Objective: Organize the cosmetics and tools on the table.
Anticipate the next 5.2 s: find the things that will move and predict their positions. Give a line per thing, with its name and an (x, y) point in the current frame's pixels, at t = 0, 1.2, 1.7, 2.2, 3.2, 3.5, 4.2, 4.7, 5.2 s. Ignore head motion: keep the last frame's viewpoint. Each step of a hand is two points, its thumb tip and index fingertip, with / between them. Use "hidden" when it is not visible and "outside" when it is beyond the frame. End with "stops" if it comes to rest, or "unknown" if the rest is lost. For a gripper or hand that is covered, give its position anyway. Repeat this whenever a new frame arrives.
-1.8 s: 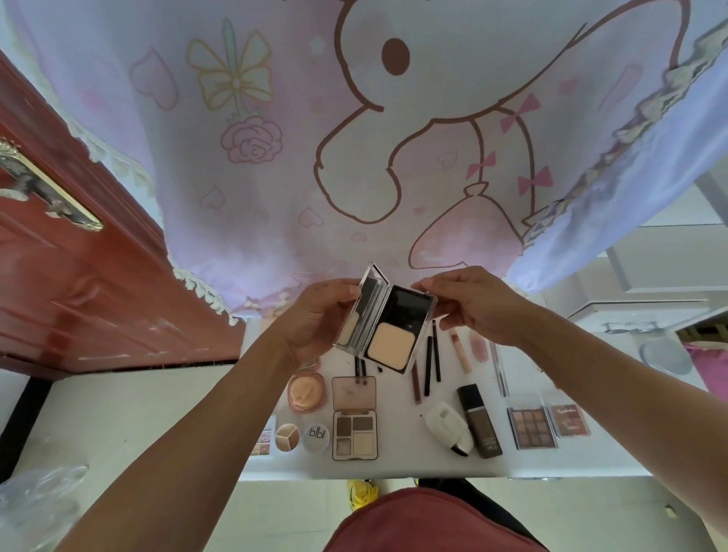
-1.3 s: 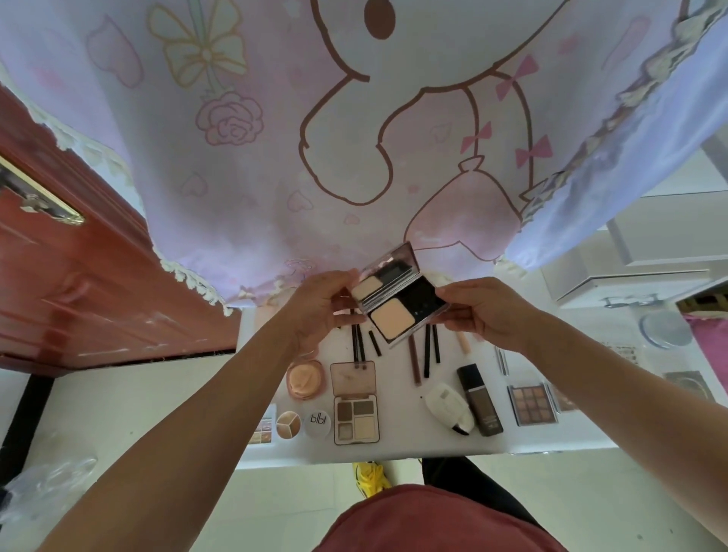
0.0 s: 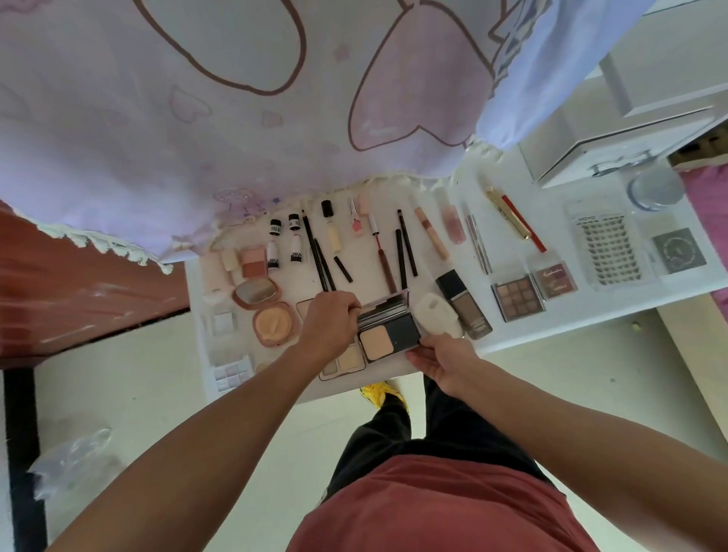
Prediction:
black makeup pencil: (400, 259) (400, 259) (400, 259) (406, 217) (425, 212) (440, 188) (431, 177) (436, 178) (438, 191)
left hand: (354, 303)/(359, 307) (342, 266)/(342, 259) (336, 267)/(335, 261) (392, 236)/(391, 243) (385, 221)/(396, 254) (401, 191)/(403, 231) (387, 185)/(397, 224) (405, 172)/(410, 209) (411, 177)/(415, 218)
right hand: (418, 343)/(418, 343) (425, 241)/(425, 246) (389, 251)/(410, 241) (410, 196)/(414, 203) (455, 186)/(466, 219) (470, 161)/(497, 183) (459, 161)/(458, 166) (458, 167)/(451, 185) (453, 184)/(436, 194)

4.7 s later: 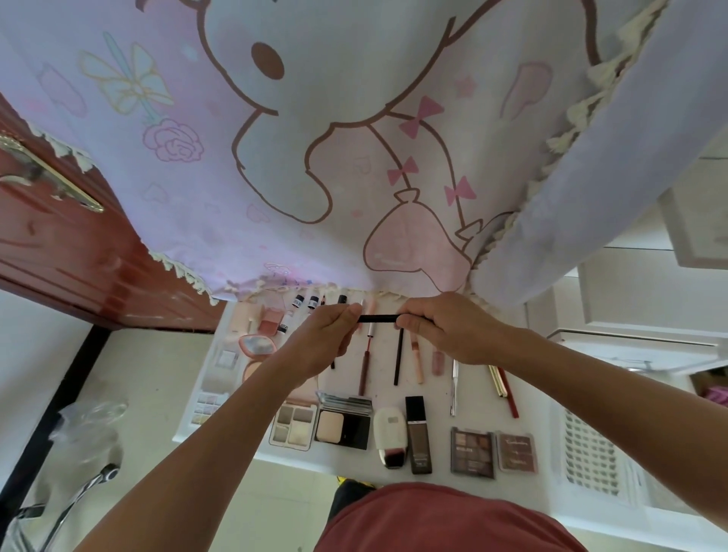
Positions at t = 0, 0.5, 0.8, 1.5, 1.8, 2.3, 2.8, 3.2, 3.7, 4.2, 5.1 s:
black makeup pencil: (379, 319) (376, 328) (373, 330) (394, 328) (387, 339) (378, 353) (379, 346) (379, 348) (377, 357) stops
short black pencil cap: hidden hidden hidden (431, 299) (407, 314) (391, 308) (387, 315) (388, 330) (390, 323) stops
slim black eyeliner pen: (398, 357) (398, 357) (398, 357) (398, 357) (398, 357) (398, 357) (398, 357) (398, 357) (398, 357) (400, 356) (393, 336)
left hand: (358, 306)/(346, 334) (360, 312)/(347, 342) (360, 314)/(346, 346) (373, 349)/(381, 346) (376, 357)/(376, 354) (369, 373)/(367, 370) (364, 364)/(370, 364) (363, 366)/(368, 366) (361, 372)/(364, 371) (360, 370)/(361, 367) (379, 348)/(380, 361)
right hand: (398, 316)/(396, 327) (391, 327)/(384, 329) (388, 332)/(379, 323) (414, 310)/(411, 309) (410, 304)/(406, 315) (395, 305)/(395, 307) (396, 310)/(388, 310) (392, 322)/(392, 324) (408, 316)/(410, 322) (397, 325)/(413, 321) (426, 298)/(418, 316)

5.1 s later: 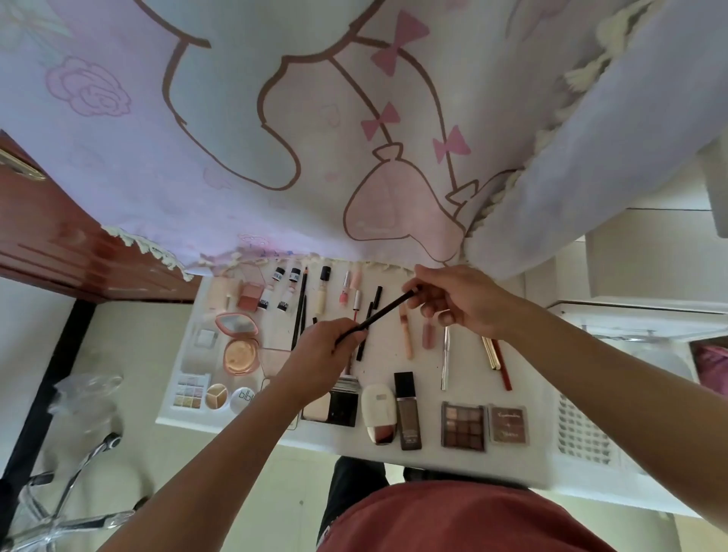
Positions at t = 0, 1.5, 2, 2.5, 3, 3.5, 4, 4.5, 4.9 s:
slim black eyeliner pen: (378, 315) (377, 317) (379, 310) (375, 308) (379, 311) (393, 296) (415, 291) (397, 331) (376, 345)
long black eyeliner cap: hidden hidden hidden hidden hidden (315, 311) (322, 304) (332, 327) (317, 343)
left hand: (362, 330)/(363, 343) (356, 323)/(360, 343) (349, 317)/(353, 328) (345, 297)/(331, 334) (349, 300)/(332, 334) (310, 291)/(292, 329) (313, 299)/(318, 329) (334, 341)/(338, 348) (325, 352)/(326, 356)
right hand: (414, 273)/(404, 293) (397, 314)/(385, 309) (397, 312)/(400, 316) (384, 301)/(385, 310) (377, 310)/(381, 322) (397, 296)/(391, 289) (424, 290)/(422, 302) (393, 333)/(400, 334) (375, 341)/(403, 303)

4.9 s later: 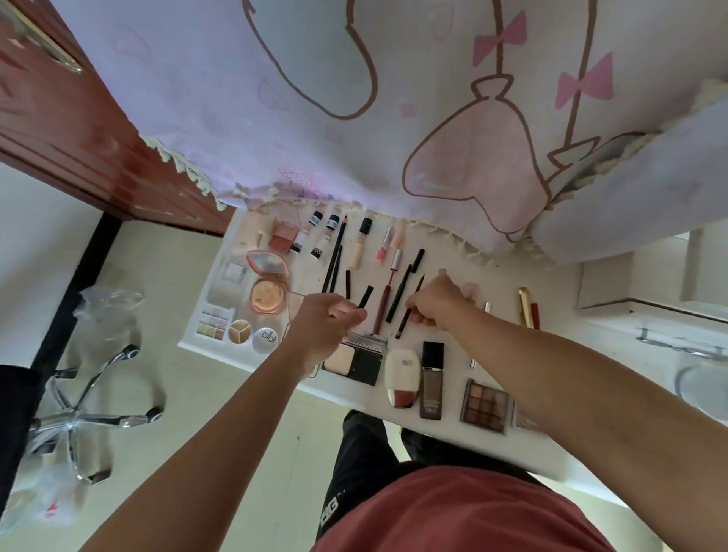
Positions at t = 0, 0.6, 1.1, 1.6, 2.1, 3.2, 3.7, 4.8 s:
long black eyeliner cap: (365, 298) (385, 291) (415, 290) (434, 277) (439, 283) stops
peach lip gloss tube: (449, 313) (449, 313) (449, 313) (449, 313) (449, 313) (440, 294) (435, 305) (439, 287)
peach lip gloss cap with wand: (450, 280) (450, 280) (450, 280) (450, 280) (450, 280) (470, 274) (463, 310) hidden
left hand: (363, 308)/(363, 313) (394, 308)/(389, 305) (407, 311)/(400, 299) (377, 317)/(366, 302) (383, 317)/(373, 301) (421, 302)/(427, 306) (410, 296)/(417, 295) (418, 274)/(417, 286)
right hand: (408, 306)/(442, 272) (418, 281)/(417, 290) (425, 276)/(431, 280) (434, 267)/(445, 262) (454, 268)/(472, 266) (479, 269)/(461, 282) (452, 308)/(441, 306) (449, 294)/(452, 290)

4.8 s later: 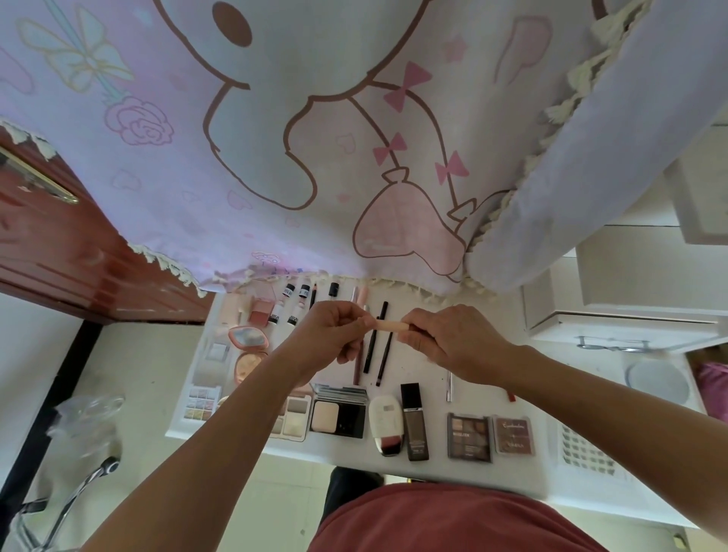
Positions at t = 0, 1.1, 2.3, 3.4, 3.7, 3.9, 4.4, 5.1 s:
peach lip gloss tube: (388, 326) (380, 319) (398, 329) (408, 347) (410, 350) (410, 350) (407, 362) (407, 362)
peach lip gloss cap with wand: hidden (409, 320) (427, 303) (419, 310) (418, 314) stops
left hand: (372, 319)/(373, 330) (358, 315)/(361, 324) (394, 339)/(393, 338) (408, 358)/(399, 362) (405, 363)/(399, 361) (404, 361)/(399, 360) (389, 354)/(383, 353) (328, 408)/(323, 404)
right hand: (399, 331)/(405, 329) (404, 319)/(401, 324) (432, 299)/(432, 288) (416, 309)/(417, 299) (415, 315)/(417, 305) (416, 314)/(418, 307) (425, 336)/(428, 330) (383, 447)/(375, 385)

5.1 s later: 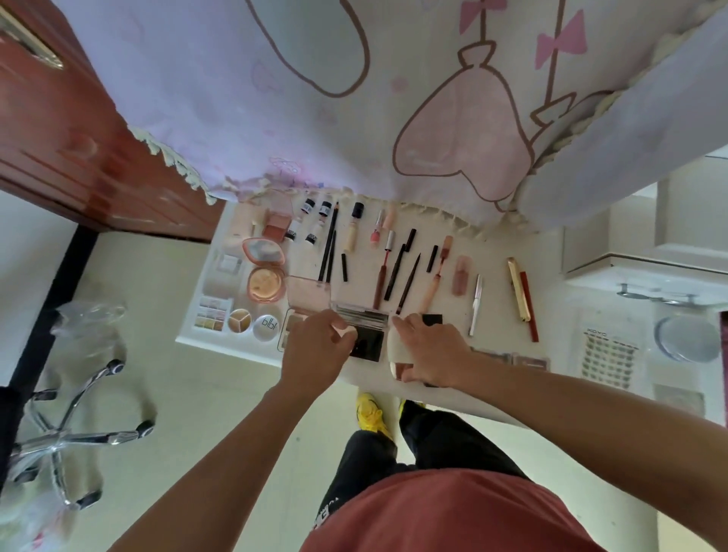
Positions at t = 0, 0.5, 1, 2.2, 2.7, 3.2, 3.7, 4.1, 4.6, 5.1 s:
white oval bottle with brown cap: (400, 349) (414, 337) (421, 305) (432, 299) (422, 282) (405, 283) (404, 279) (407, 283) stops
left hand: (353, 328)/(346, 324) (353, 348)/(345, 344) (396, 311)/(394, 316) (436, 273)/(429, 272) (405, 249)/(414, 266) (393, 239)/(402, 271) (392, 232)/(403, 258) (399, 236)/(407, 263) stops
right hand: (400, 373)/(396, 313) (408, 341)/(420, 317) (441, 310)/(435, 302) (471, 278)/(475, 267) (452, 276)/(453, 276) (436, 295)/(434, 276) (446, 302)/(444, 283) (453, 290)/(439, 258) (452, 298)/(446, 270) (450, 280)/(439, 274)

